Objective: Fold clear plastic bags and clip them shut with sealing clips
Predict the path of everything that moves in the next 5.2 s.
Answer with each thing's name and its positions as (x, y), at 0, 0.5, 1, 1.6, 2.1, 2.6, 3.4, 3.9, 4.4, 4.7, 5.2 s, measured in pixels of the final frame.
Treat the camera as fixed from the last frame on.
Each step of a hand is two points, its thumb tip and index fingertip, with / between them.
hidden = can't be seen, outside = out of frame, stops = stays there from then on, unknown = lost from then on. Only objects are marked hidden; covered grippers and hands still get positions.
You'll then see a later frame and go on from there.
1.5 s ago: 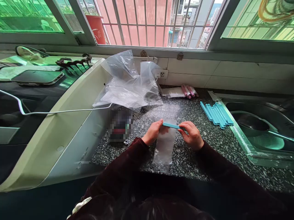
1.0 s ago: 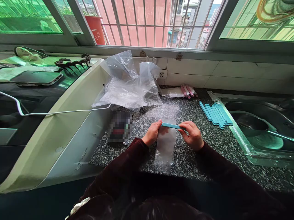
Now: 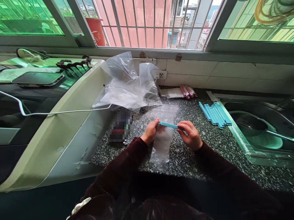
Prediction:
blue sealing clip: (169, 125) (169, 125) (170, 125) (174, 123) (181, 123) (185, 123) (189, 122) (186, 123) (187, 127) (186, 128) (196, 122)
narrow folded clear plastic bag: (162, 145) (160, 144) (160, 143) (159, 142) (159, 141) (158, 141) (157, 141) (157, 139) (157, 141) (157, 141) (163, 138)
left hand: (160, 116)/(162, 126) (159, 115)/(159, 124) (158, 115)/(159, 123) (157, 114)/(159, 121) (155, 113)/(156, 119) (154, 113)/(155, 118) (152, 113)/(153, 118) (152, 113)/(152, 118) (153, 114)/(153, 119) (154, 113)/(155, 120) (164, 124)/(164, 124)
right hand: (178, 129)/(176, 126) (179, 130)/(176, 127) (181, 129)/(179, 127) (186, 127)/(186, 125) (192, 126)/(191, 124) (194, 126)/(194, 122) (200, 126)/(198, 122) (195, 125)/(194, 122) (179, 128)/(181, 123) (179, 129)/(180, 126) (187, 122)/(189, 120)

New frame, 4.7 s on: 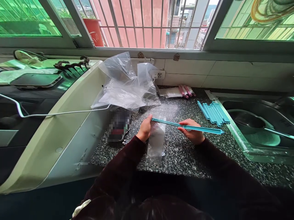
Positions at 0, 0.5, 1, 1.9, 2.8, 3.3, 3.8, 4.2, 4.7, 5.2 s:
blue sealing clip: (185, 126) (195, 121) (185, 124) (182, 126) (181, 124) (180, 123) (179, 124) (173, 123) (169, 122) (167, 123)
narrow folded clear plastic bag: (157, 140) (162, 138) (166, 140) (163, 142) (160, 141) (160, 141) (160, 142) (160, 144) stops
left hand: (153, 112)/(153, 119) (163, 123)/(163, 123) (166, 125)/(167, 125) (167, 125)/(166, 123) (162, 120)/(160, 122) (161, 120)/(159, 121) (163, 121)/(160, 123) (164, 122)/(161, 124) stops
right hand: (178, 128)/(179, 125) (186, 121)/(187, 119) (180, 123)/(181, 123) (178, 127)/(179, 126) (179, 127)/(181, 123) (183, 124)/(184, 123) (182, 125)/(184, 124) (181, 127)/(181, 125) (179, 128)/(179, 126) (176, 130)/(176, 129)

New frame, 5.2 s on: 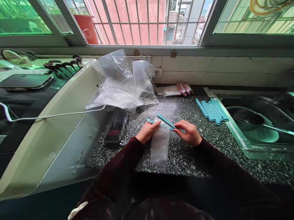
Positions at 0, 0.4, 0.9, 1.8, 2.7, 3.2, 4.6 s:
blue sealing clip: (164, 122) (164, 122) (164, 122) (162, 124) (162, 124) (162, 125) (166, 129)
left hand: (162, 121)/(161, 124) (161, 119)/(160, 124) (164, 129)/(160, 128) (164, 130)/(163, 127) (165, 129)/(164, 127) (160, 118)/(154, 127) (164, 124)/(160, 127)
right hand: (174, 129)/(174, 128) (173, 129)/(174, 129) (173, 130)/(174, 129) (173, 131)/(172, 129) (173, 131)/(172, 130) (173, 131)/(172, 130) (170, 134)/(171, 135)

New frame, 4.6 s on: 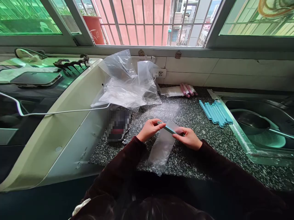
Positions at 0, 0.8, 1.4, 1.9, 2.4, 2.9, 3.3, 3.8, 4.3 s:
blue sealing clip: (169, 130) (169, 128) (180, 119) (181, 118) (172, 127) (169, 118) (167, 116) (168, 119) (178, 102)
narrow folded clear plastic bag: (163, 149) (164, 148) (172, 134) (173, 133) (166, 143) (167, 135) (166, 133) (165, 135) (173, 113)
left hand: (167, 124)/(163, 127) (168, 124)/(163, 128) (171, 132)/(167, 140) (171, 134)/(169, 137) (170, 127)/(165, 128) (163, 120)/(159, 123) (161, 119)/(158, 121) (164, 119)/(162, 120) (177, 110)/(174, 112)
right hand: (173, 134)/(173, 136) (173, 133)/(174, 134) (183, 124)/(183, 124) (184, 124)/(183, 122) (176, 131)/(177, 131) (172, 132)/(173, 133) (176, 129)/(176, 129) (181, 123)/(180, 119) (188, 108)/(189, 107)

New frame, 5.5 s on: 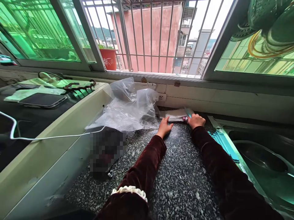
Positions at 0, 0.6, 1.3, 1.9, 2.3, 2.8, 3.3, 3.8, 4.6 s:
wide clear plastic bag: (125, 95) (124, 98) (126, 97) (118, 95) (137, 113) (163, 140) (166, 144) (166, 144) (172, 143)
left hand: (172, 125)/(171, 117) (125, 92)/(127, 89) (114, 88)/(112, 83) (93, 74)/(98, 75) (109, 101)/(112, 101) (141, 146)/(143, 147) (144, 150)/(147, 150) (149, 155)/(152, 154) (144, 152)/(146, 151)
right hand: (188, 117)/(192, 117) (135, 118)/(135, 118) (131, 106)/(132, 105) (126, 111)/(128, 111) (158, 132)/(156, 133) (183, 145)/(181, 149) (180, 146)/(182, 149) (182, 146)/(183, 149) (199, 139)/(198, 145)

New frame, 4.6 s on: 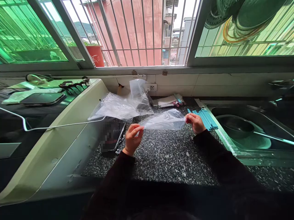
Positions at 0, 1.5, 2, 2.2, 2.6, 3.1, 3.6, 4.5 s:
wide clear plastic bag: (164, 120) (162, 148) (161, 152) (160, 152) (160, 151) (157, 152) (159, 150) (163, 163)
left hand: (142, 129)/(144, 128) (146, 171)/(153, 167) (163, 147)/(164, 140) (163, 150)/(164, 143) (163, 137)/(163, 133) (163, 123)/(159, 125) (158, 122)/(154, 124) (158, 132)/(155, 134)
right hand: (185, 114)/(186, 119) (171, 128)/(177, 132) (170, 132)/(176, 135) (170, 133)/(176, 137) (169, 133)/(175, 137) (169, 133)/(170, 134) (168, 134)/(172, 136) (165, 136)/(167, 138)

